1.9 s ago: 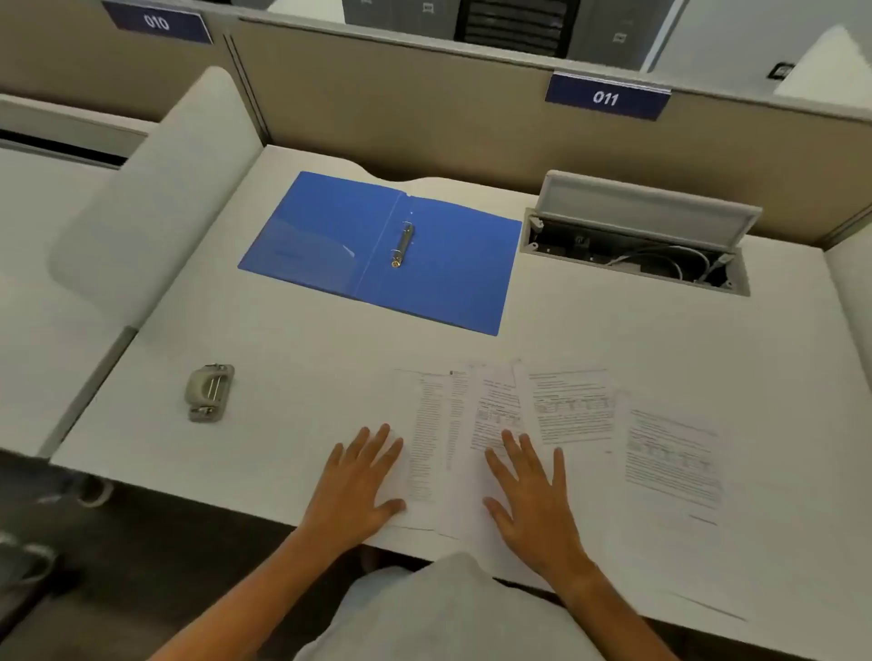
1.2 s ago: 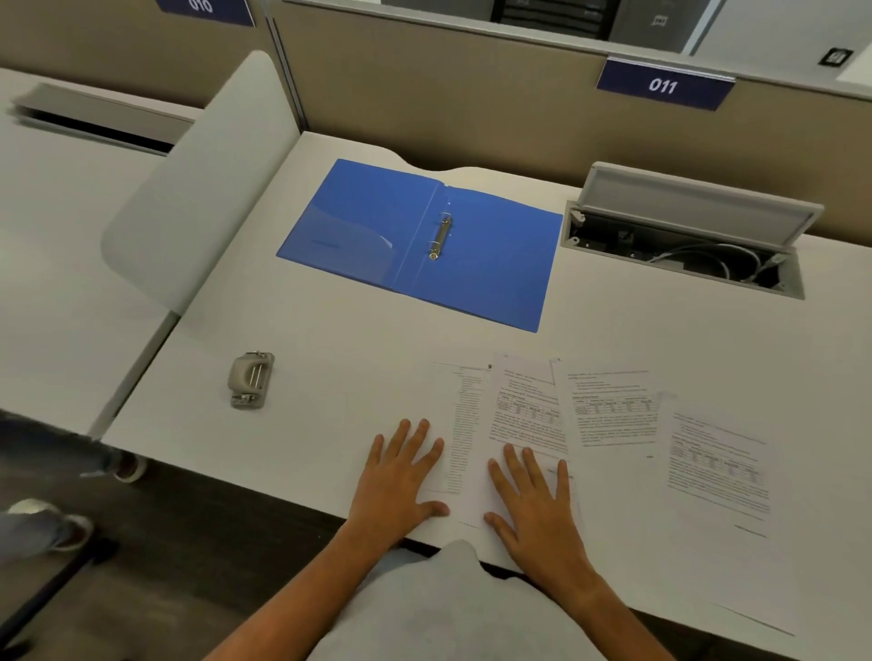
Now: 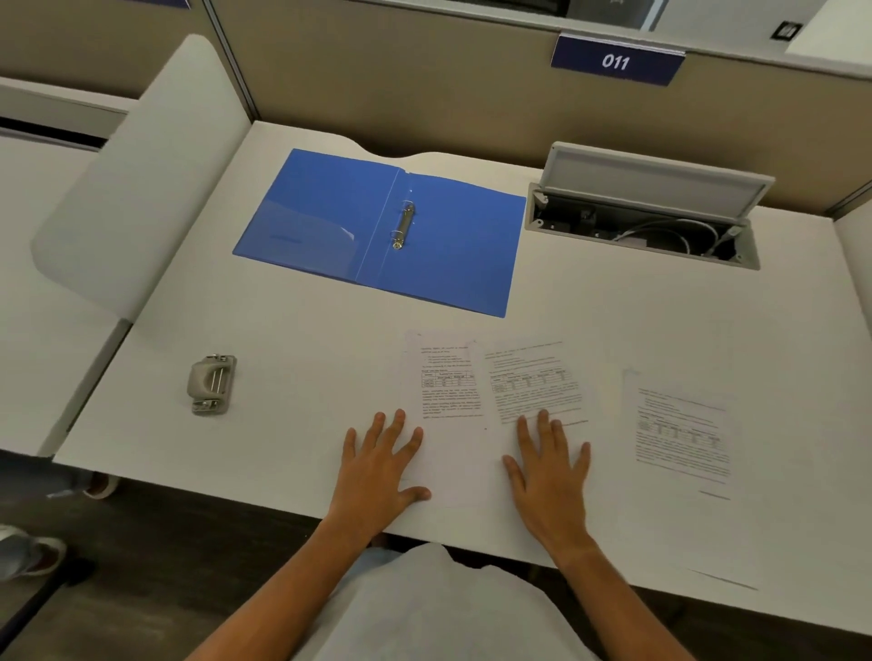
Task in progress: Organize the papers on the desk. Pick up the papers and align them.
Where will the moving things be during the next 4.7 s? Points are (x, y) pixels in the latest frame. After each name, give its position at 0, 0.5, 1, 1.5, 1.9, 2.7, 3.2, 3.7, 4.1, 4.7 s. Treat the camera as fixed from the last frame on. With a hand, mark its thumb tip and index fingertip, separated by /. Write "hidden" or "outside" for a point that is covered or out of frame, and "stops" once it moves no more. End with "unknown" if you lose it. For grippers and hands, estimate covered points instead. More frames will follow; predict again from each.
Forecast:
printed paper sheet: (684, 470) (684, 470) (655, 458) (665, 466) (666, 465) (591, 439) (544, 433) (514, 419) (509, 426) (567, 382)
printed paper sheet: (538, 416) (563, 435) (563, 435) (563, 435) (563, 435) (563, 435) hidden hidden hidden hidden
left hand: (428, 490)/(415, 426) (444, 482)/(423, 417) (498, 492)/(488, 421) (479, 487)/(476, 416) (480, 486)/(477, 416) (478, 486)/(475, 417) (446, 418)/(428, 396) (491, 412)/(450, 388) (492, 413)/(477, 403) (511, 401)/(515, 369)
right hand: (508, 458)/(523, 425) (552, 443)/(575, 415) (606, 501)/(644, 463) (619, 495)/(651, 467) (610, 500)/(702, 469) (563, 483)/(596, 440) (576, 450)/(616, 441) (562, 430)/(577, 428) (554, 437)/(560, 441) (600, 429)/(604, 379)

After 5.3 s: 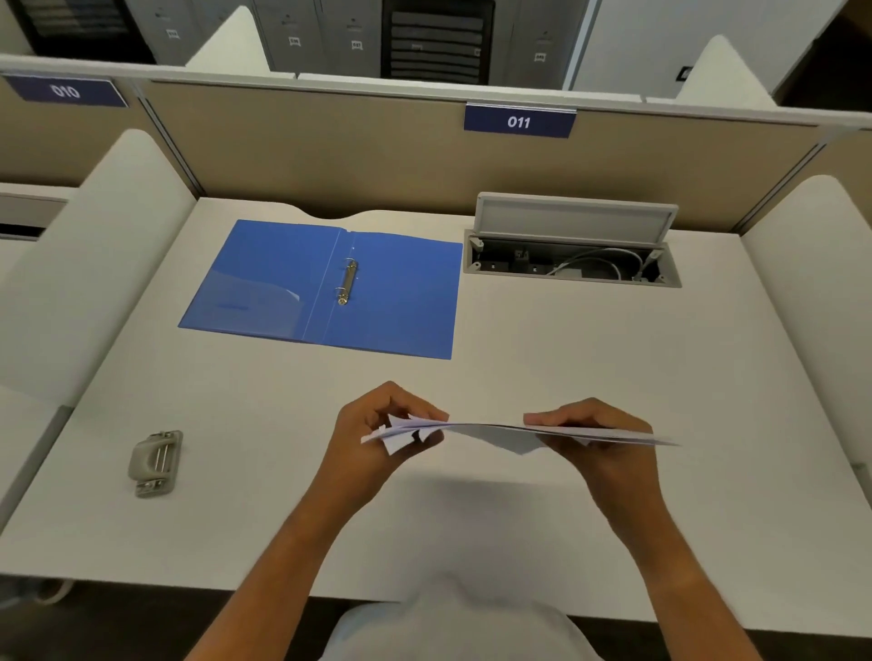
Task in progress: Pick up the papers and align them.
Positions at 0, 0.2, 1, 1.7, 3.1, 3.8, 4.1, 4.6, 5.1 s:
printed paper sheet: (497, 435) (492, 442) (479, 427) (444, 444) (499, 459) (490, 464) (488, 454) (482, 460) (480, 471)
left hand: (441, 426)/(428, 418) (449, 460)/(449, 437) (451, 448)/(439, 421) (444, 451)/(436, 435) (418, 469)/(419, 462) (423, 467)/(424, 454) (429, 471)/(424, 458) (416, 461)/(418, 443) (418, 471)/(415, 448)
right hand: (545, 435)/(545, 424) (520, 453)/(521, 440) (509, 459)/(509, 445) (516, 488)/(507, 476) (536, 487)/(544, 468) (532, 491)/(545, 470) (534, 487)/(545, 469) stops

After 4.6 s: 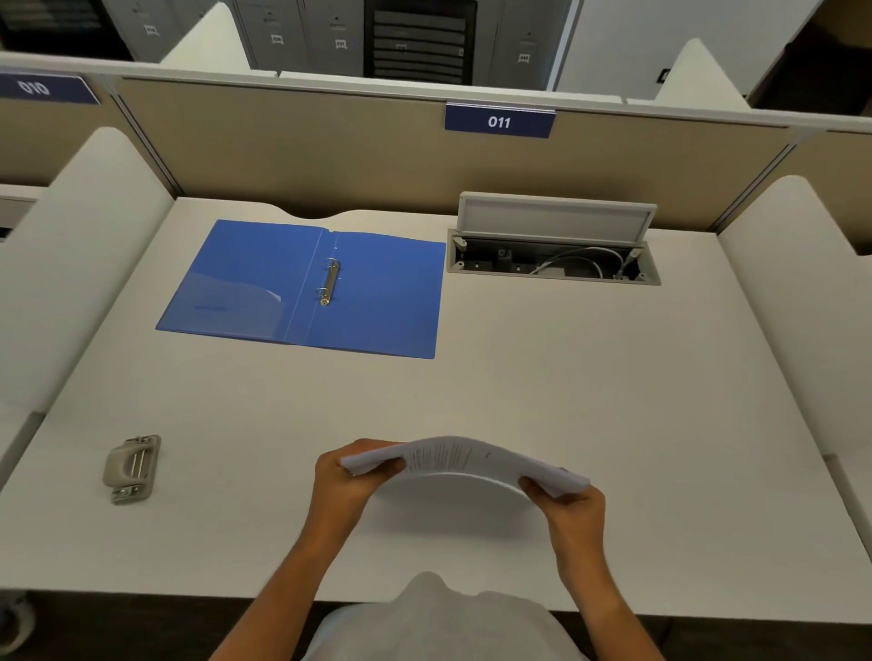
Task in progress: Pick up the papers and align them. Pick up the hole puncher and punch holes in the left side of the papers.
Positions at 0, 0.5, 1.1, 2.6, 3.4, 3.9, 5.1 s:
grey hole puncher: (132, 467) (132, 467) (132, 467) (120, 468) (160, 420) (205, 433) (217, 433)
printed paper sheet: (463, 458) (461, 469) (462, 467) (271, 442) (336, 412) (351, 433) (340, 432)
left hand: (398, 460)/(399, 443) (400, 471)/(396, 448) (395, 471)/(391, 453) (124, 455)/(112, 464) (166, 417)/(176, 382) (216, 429)/(225, 391) (222, 418)/(242, 403)
right hand: (523, 484)/(534, 467) (521, 485)/(528, 467) (524, 479)/(537, 459) (294, 427)/(304, 420) (372, 405)/(372, 391) (392, 427)/(391, 411) (376, 422)/(381, 408)

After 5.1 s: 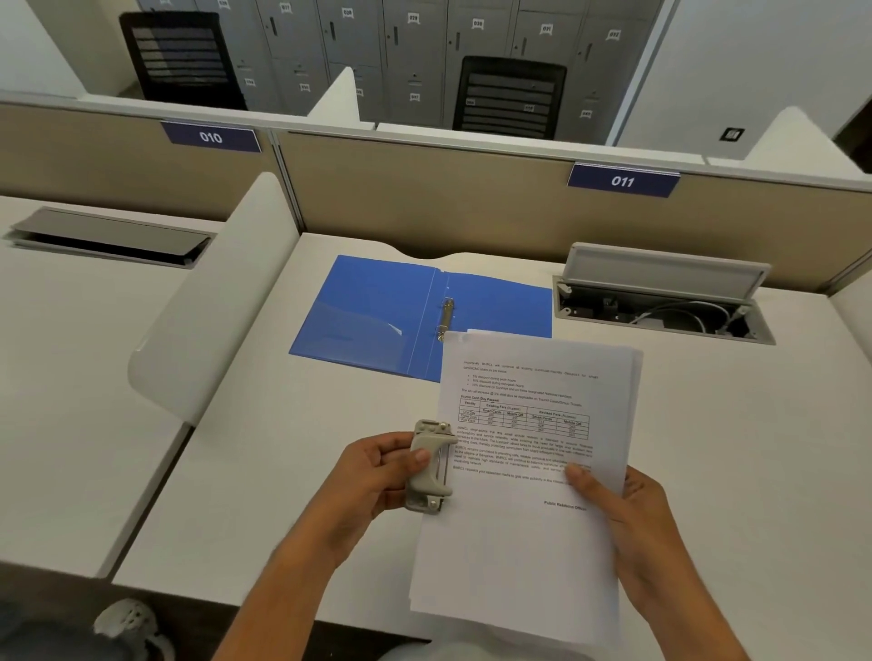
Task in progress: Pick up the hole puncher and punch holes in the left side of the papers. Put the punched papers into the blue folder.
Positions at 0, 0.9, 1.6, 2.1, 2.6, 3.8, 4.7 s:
blue ring binder folder: (429, 323) (429, 323) (429, 323) (429, 323) (433, 323) (555, 478) (575, 490)
grey hole puncher: (431, 466) (393, 454) (311, 479) stops
printed paper sheet: (526, 474) (528, 465) (567, 455) (570, 450) (626, 461) (720, 511) (713, 504)
left hand: (427, 451)/(435, 437) (387, 441)/(396, 431) (314, 462)/(312, 457) (321, 452)/(304, 442) (470, 389)/(462, 368) (622, 605)/(627, 546) (594, 520)/(591, 514)
right hand: (569, 469)/(566, 455) (575, 463)/(569, 446) (613, 459)/(606, 444) (610, 458)/(602, 445) (664, 484)/(657, 474) (765, 516)/(760, 498) (752, 501)/(742, 484)

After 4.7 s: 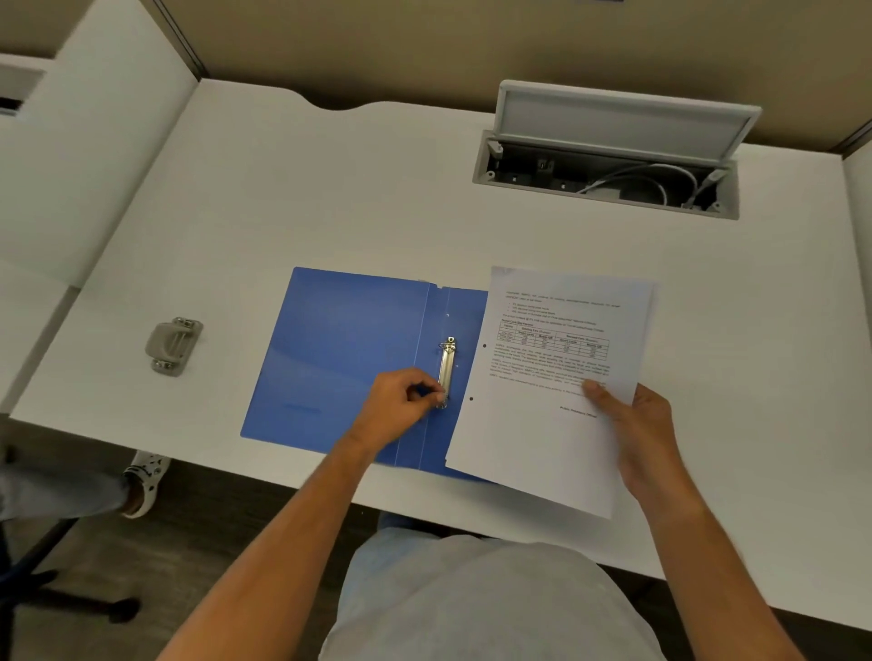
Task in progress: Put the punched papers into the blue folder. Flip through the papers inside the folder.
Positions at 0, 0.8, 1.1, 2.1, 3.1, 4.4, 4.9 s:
printed paper sheet: (550, 384) (531, 378) (515, 367) (513, 365) (517, 378) (509, 379) (509, 379)
left hand: (439, 394)/(439, 389) (439, 386)/(441, 384) (440, 381)/(441, 387) (443, 388)/(434, 383) (451, 395)/(449, 387) (433, 390)/(434, 389) (340, 391)/(329, 322)
right hand: (587, 384)/(589, 367) (568, 375)/(570, 360) (550, 358)/(556, 347) (544, 351)/(553, 342) (554, 360)/(568, 346) (447, 395)/(448, 396) (531, 427)/(579, 427)

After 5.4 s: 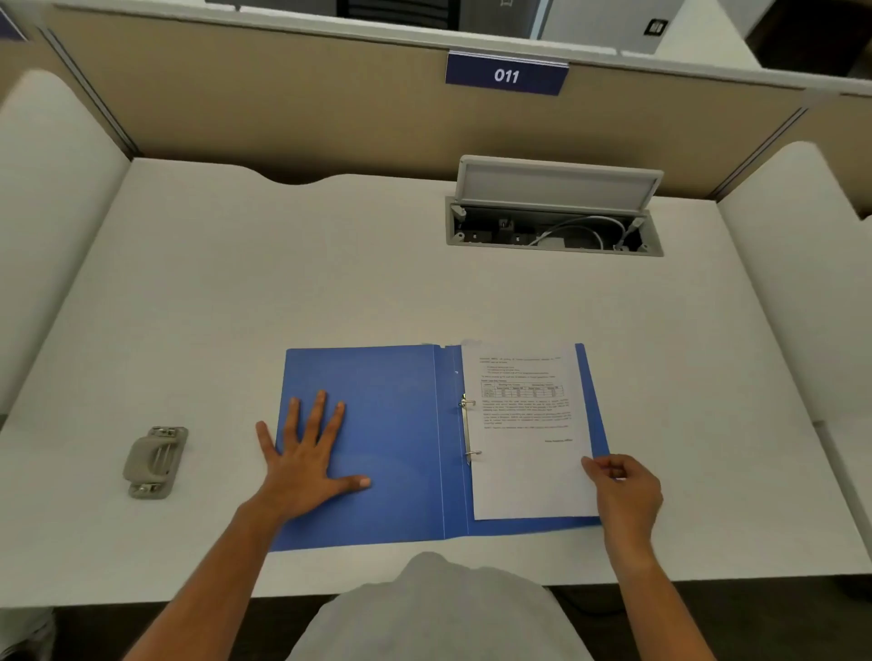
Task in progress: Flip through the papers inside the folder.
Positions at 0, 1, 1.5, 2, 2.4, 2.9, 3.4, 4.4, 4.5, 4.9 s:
printed paper sheet: (529, 428) (414, 440) (344, 455) stops
printed paper sheet: hidden (528, 428) (528, 428) (527, 427) (522, 423) (427, 425) (428, 437) stops
left hand: (369, 478)/(338, 404) (351, 442)/(335, 399) (358, 455)/(330, 397) (361, 458)/(335, 401) (361, 458)/(335, 401) (352, 446)/(335, 398) (364, 467)/(335, 402) stops
right hand: (585, 463)/(593, 468) (384, 468)/(400, 476) (573, 463)/(613, 452) (565, 461)/(584, 465) (546, 437)/(552, 434) (392, 459)/(397, 463) (551, 455)/(579, 444) (546, 463)/(590, 457) (547, 460)/(586, 455) (523, 432)/(522, 435)

